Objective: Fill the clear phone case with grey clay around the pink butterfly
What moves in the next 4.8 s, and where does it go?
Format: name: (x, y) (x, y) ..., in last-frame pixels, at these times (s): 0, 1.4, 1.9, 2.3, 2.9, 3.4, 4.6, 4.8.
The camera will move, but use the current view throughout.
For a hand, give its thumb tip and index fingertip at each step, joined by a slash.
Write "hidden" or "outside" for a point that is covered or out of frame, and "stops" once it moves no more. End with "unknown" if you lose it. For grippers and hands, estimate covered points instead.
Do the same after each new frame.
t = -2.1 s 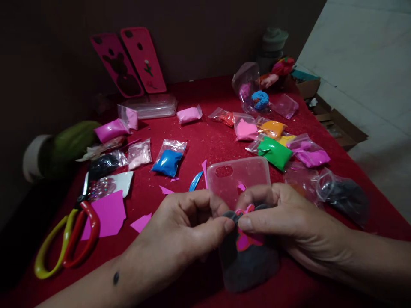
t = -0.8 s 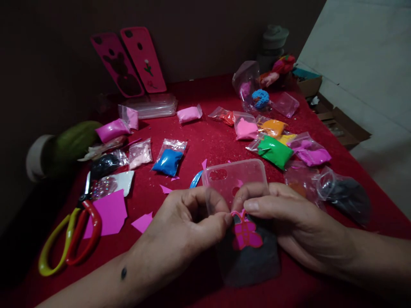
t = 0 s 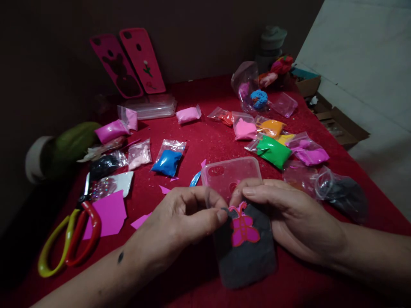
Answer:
left hand: (231, 213)/(227, 221) (227, 221)/(220, 226) (228, 209)/(220, 220) (223, 206)/(222, 219) (218, 207)/(226, 209) (218, 198)/(218, 211) (236, 214)/(224, 190) (234, 211)/(222, 191)
right hand: (240, 194)/(234, 210) (232, 212)/(238, 212) (232, 216)/(237, 211) (233, 215)/(237, 211) (244, 180)/(237, 190) (242, 181)/(233, 192) (234, 191)/(226, 203) (234, 192)/(225, 203)

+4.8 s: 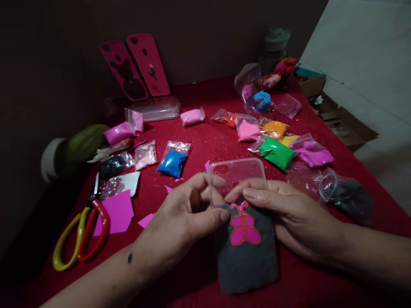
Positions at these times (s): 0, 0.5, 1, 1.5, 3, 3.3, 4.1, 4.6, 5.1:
left hand: (238, 211)/(226, 191) (237, 211)/(225, 187) (228, 204)/(220, 182) (227, 200)/(222, 181) (231, 205)/(220, 180) (218, 191)/(217, 177) (220, 198)/(219, 177) (220, 196)/(222, 180) (224, 206)/(218, 200)
right hand: (238, 192)/(230, 203) (239, 195)/(231, 208) (239, 193)/(233, 206) (238, 193)/(232, 204) (239, 194)/(231, 208) (240, 185)/(231, 203) (241, 186)/(233, 202) (243, 181)/(237, 197) (245, 181)/(237, 194)

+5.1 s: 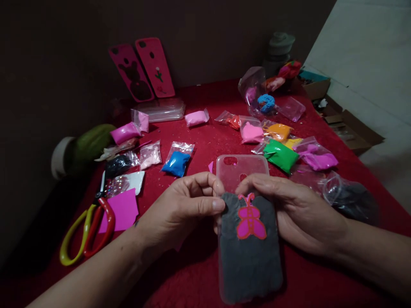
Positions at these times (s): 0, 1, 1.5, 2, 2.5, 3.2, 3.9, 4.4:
clear phone case with grey clay and pink butterfly: (248, 225) (248, 210) (249, 216) (248, 219) (245, 220) (242, 222) stops
left hand: (228, 206)/(222, 200) (233, 207)/(227, 191) (228, 195)/(227, 190) (231, 195)/(226, 185) (230, 196)/(226, 181) (238, 208)/(228, 186) (233, 201)/(225, 186) (239, 213)/(229, 188)
right hand: (249, 182)/(241, 195) (254, 173)/(244, 182) (250, 178)/(241, 189) (246, 182)/(236, 196) (247, 181)/(244, 198) (245, 186)/(237, 200) stops

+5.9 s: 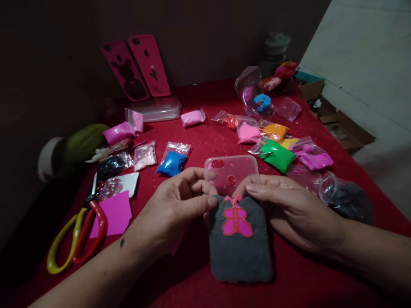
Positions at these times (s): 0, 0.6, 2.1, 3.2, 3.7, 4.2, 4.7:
clear phone case with grey clay and pink butterfly: (237, 218) (239, 218) (242, 224) (243, 220) (240, 215) (238, 209) (234, 203)
left hand: (223, 199)/(218, 181) (216, 198)/(215, 183) (228, 205)/(219, 177) (219, 203)/(219, 179) (215, 191)/(214, 184) (212, 193)/(214, 176) (217, 194)/(215, 174)
right hand: (242, 188)/(238, 199) (244, 184)/(240, 197) (239, 192)/(232, 204) (246, 180)/(238, 191) (247, 179)/(240, 190) (247, 177)/(243, 185) (244, 177)/(237, 184)

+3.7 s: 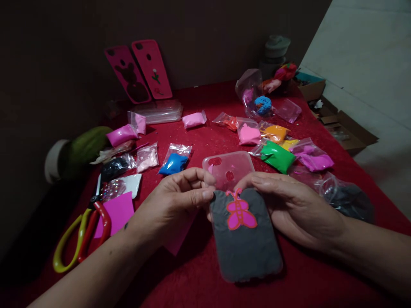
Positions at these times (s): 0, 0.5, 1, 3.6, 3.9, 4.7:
clear phone case with grey clay and pink butterfly: (241, 216) (239, 210) (236, 204) (242, 203) stops
left hand: (217, 192)/(216, 186) (214, 194)/(216, 177) (218, 195)/(216, 176) (203, 171)/(203, 167) (206, 177)/(207, 177) (208, 181)/(209, 182)

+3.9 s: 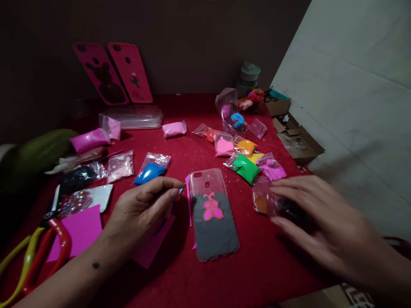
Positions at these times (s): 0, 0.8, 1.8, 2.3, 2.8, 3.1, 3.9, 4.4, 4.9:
plastic bag of grey clay: (290, 209) (290, 209) (290, 209) (290, 209) (290, 209) (290, 209) (279, 267) (266, 278) (263, 275)
left hand: (181, 190)/(183, 190) (183, 195)/(184, 195) (186, 196)/(186, 197) (181, 201)/(185, 201) outside outside (253, 276)/(276, 277) (239, 282)/(245, 289) (237, 276)/(239, 290)
right hand: (274, 218)/(269, 197) (286, 219)/(283, 187) (284, 207)/(281, 181) (294, 157)/(288, 144) (314, 197)/(306, 189) (296, 214)/(300, 187) (275, 272)/(267, 259) (270, 287)/(257, 278) (269, 282)/(259, 275)

